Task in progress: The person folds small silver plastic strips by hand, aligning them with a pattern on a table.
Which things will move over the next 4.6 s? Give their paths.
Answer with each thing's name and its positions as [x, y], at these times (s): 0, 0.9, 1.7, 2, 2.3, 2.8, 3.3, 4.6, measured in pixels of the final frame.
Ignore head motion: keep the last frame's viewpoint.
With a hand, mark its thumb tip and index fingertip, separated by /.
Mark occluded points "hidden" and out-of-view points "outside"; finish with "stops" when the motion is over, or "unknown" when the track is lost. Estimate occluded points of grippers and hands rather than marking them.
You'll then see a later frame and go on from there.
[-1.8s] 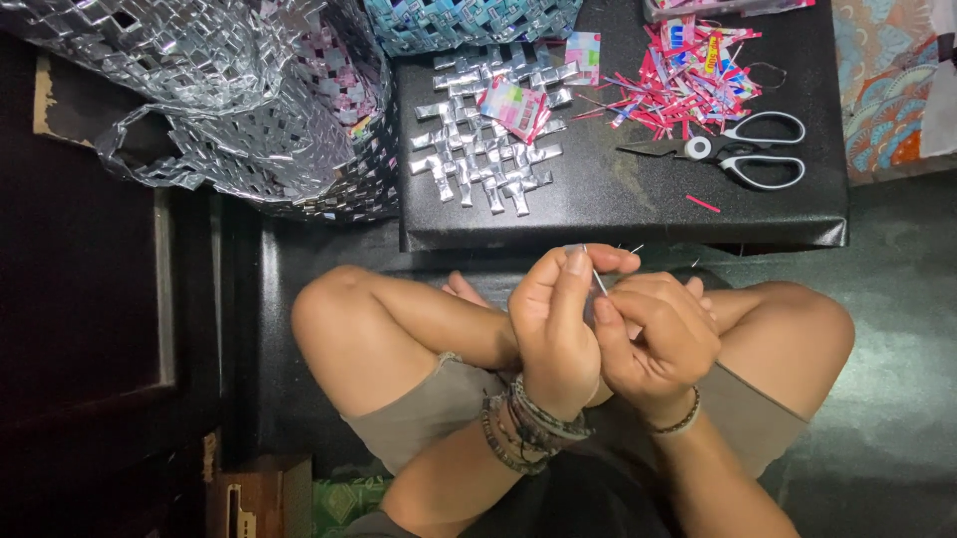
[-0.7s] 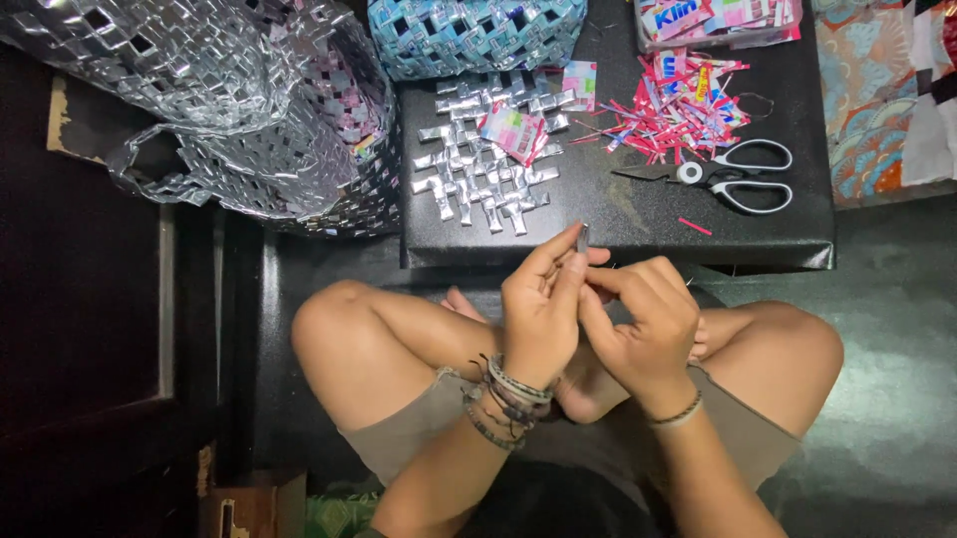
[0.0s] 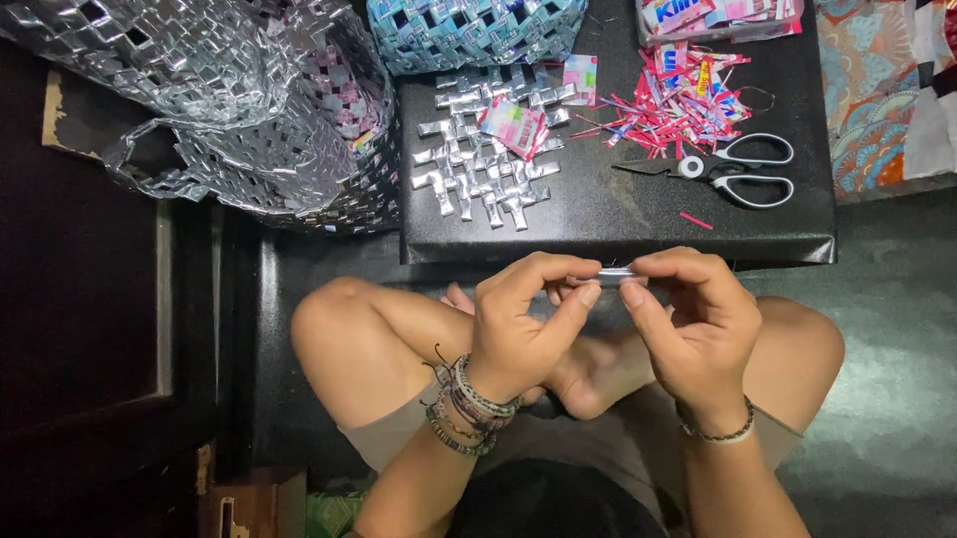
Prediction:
folded silver plastic strip: [610, 276] [598, 284] [614, 275] [593, 274] [590, 273] [583, 298] [589, 291] [602, 302]
left hand: [598, 283]/[600, 266] [603, 295]/[598, 268] [578, 276]/[594, 248] [594, 267]/[639, 255] [594, 276]/[638, 276] [566, 261]/[606, 293] [564, 248]/[571, 299] [588, 324]/[571, 365]
right hand: [628, 287]/[641, 269] [630, 287]/[640, 289] [633, 286]/[641, 281] [608, 291]/[604, 293] [615, 298]/[597, 317] [588, 307]/[586, 341] [607, 302]/[602, 331] [629, 272]/[611, 332]

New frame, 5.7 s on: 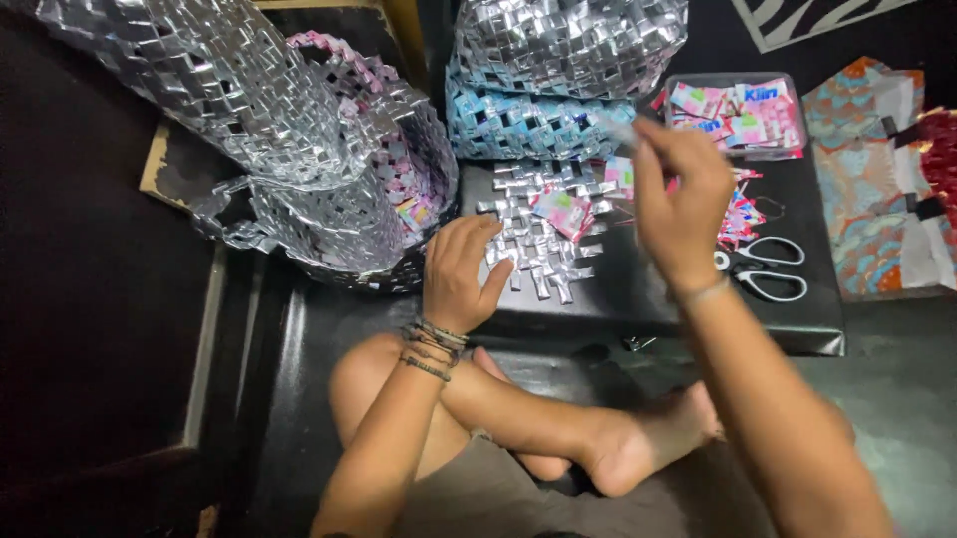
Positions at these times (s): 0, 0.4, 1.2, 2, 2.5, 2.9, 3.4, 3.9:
folded silver plastic strip: [625, 134] outside hidden hidden hidden hidden hidden hidden
left hand: [517, 259]/[502, 226] [495, 243]/[486, 222] [548, 247]/[533, 216] [577, 216]/[567, 191] [564, 221]/[562, 185] [562, 225]/[560, 186] [560, 228]/[563, 197] [567, 233]/[579, 197]
right hand: [639, 145]/[633, 126] [592, 17]/[595, 11] [611, 228]/[611, 215] [573, 226]/[586, 195] stops

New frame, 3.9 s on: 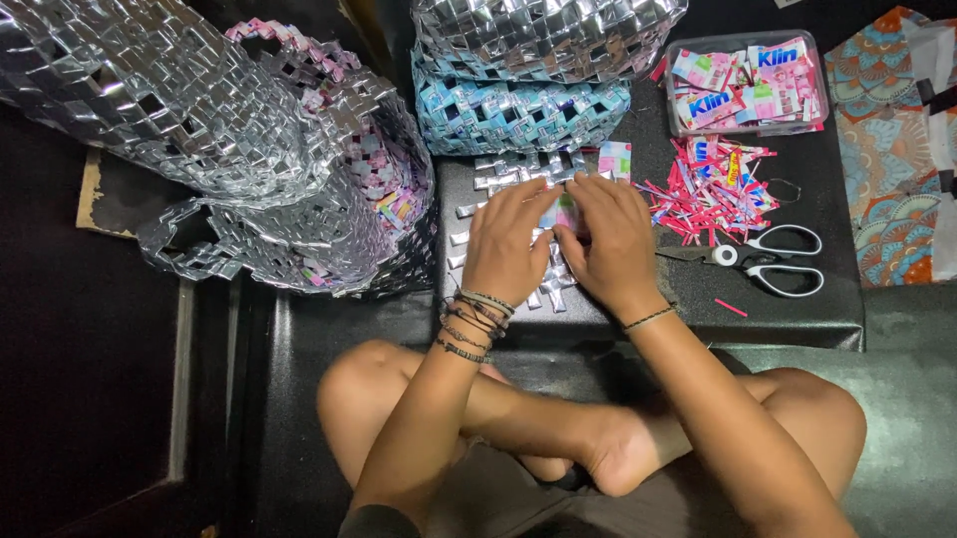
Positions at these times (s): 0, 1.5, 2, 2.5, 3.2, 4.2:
pink wrapper piece with silver lining: [559, 212] [562, 210] [578, 205] [562, 254] [549, 355] [571, 374]
left hand: [547, 229]/[557, 188] [546, 224]/[556, 191] [548, 221]/[537, 170] [552, 257]/[556, 252] [552, 345]/[542, 369] [576, 383]/[574, 398]
right hand: [554, 223]/[569, 181] [567, 212]/[576, 208] [594, 200]/[606, 215] [570, 255]/[572, 254] [571, 349]/[588, 389] [584, 361]/[586, 415]

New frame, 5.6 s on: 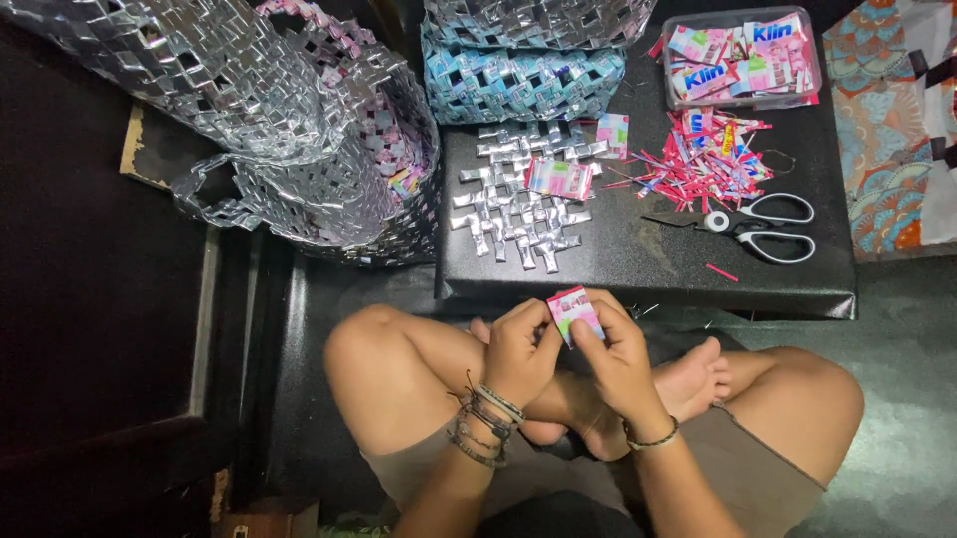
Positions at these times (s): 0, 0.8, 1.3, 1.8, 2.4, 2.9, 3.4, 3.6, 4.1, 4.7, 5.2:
pink wrapper piece with silver lining: [574, 314] [565, 331] [596, 330] [577, 330] [569, 341] [574, 351] [576, 360] [567, 361] [600, 300] [576, 315] [576, 315]
left hand: [561, 318]/[555, 341] [549, 317]/[552, 310] [587, 338]/[592, 346] [562, 315]/[571, 317] [561, 324]/[564, 346] [568, 328]/[562, 350] [577, 341]/[568, 350] [577, 330]/[577, 349] [600, 318]/[588, 305] [568, 302]/[572, 325] [577, 308]/[594, 312]
right hand: [572, 323]/[576, 346] [556, 354]/[576, 343] [606, 321]/[611, 311] [594, 336]/[588, 349] [587, 353]/[583, 309] [598, 356]/[576, 307] [594, 356]/[572, 313] [593, 351]/[556, 317] [623, 306]/[629, 261] [601, 331]/[599, 272] [581, 340]/[583, 282]

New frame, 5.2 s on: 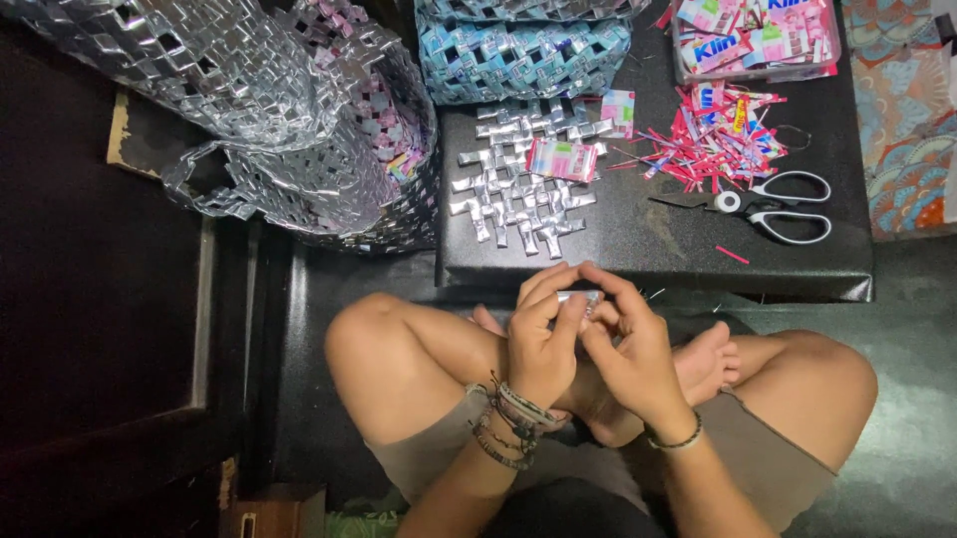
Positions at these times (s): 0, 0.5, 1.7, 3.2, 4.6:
pink wrapper piece with silver lining: [580, 302] [596, 296] [563, 299] [597, 301] [600, 307]
left hand: [580, 295]/[599, 298] [588, 307]/[595, 307] [556, 300]/[577, 304] [585, 292]/[576, 286] [584, 294]/[589, 292]
right hand: [585, 326]/[587, 267] [596, 311]/[609, 252] [580, 308]/[573, 258] [603, 327]/[598, 276] [608, 304]/[593, 280]

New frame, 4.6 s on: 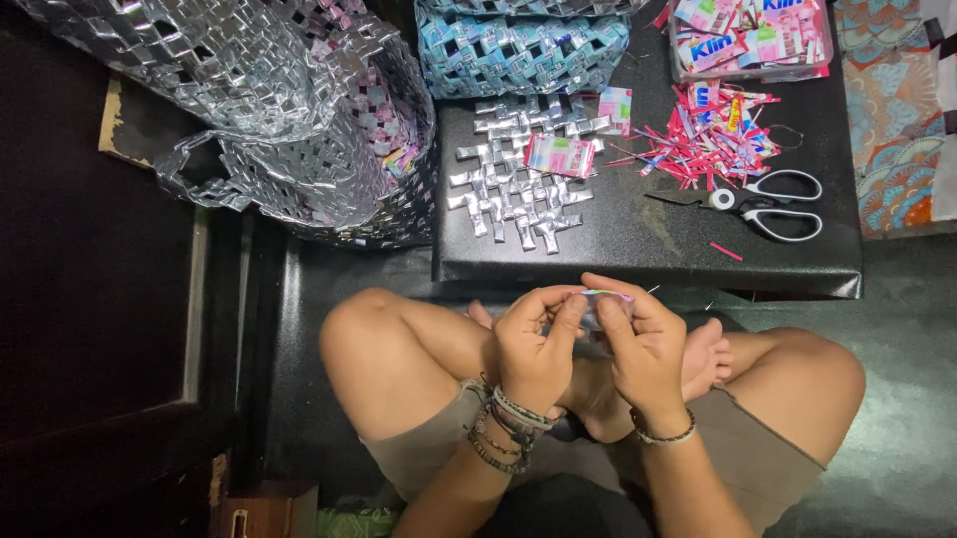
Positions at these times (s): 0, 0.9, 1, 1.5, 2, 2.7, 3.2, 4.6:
pink wrapper piece with silver lining: [595, 306] [599, 314] [597, 315] [594, 328] [590, 335] [596, 322] [592, 305] [602, 302]
left hand: [580, 294]/[585, 291] [580, 301]/[595, 293] [579, 304]/[592, 296] [570, 317]/[581, 310] [563, 325]/[571, 327] [591, 313]/[596, 310] [572, 295]/[575, 318] [590, 298]/[595, 311]
right hand: [603, 303]/[588, 280] [629, 298]/[597, 274] [622, 300]/[592, 273] [612, 318]/[591, 299] [619, 338]/[601, 345] [630, 324]/[603, 317] [613, 304]/[604, 321] [615, 297]/[603, 320]

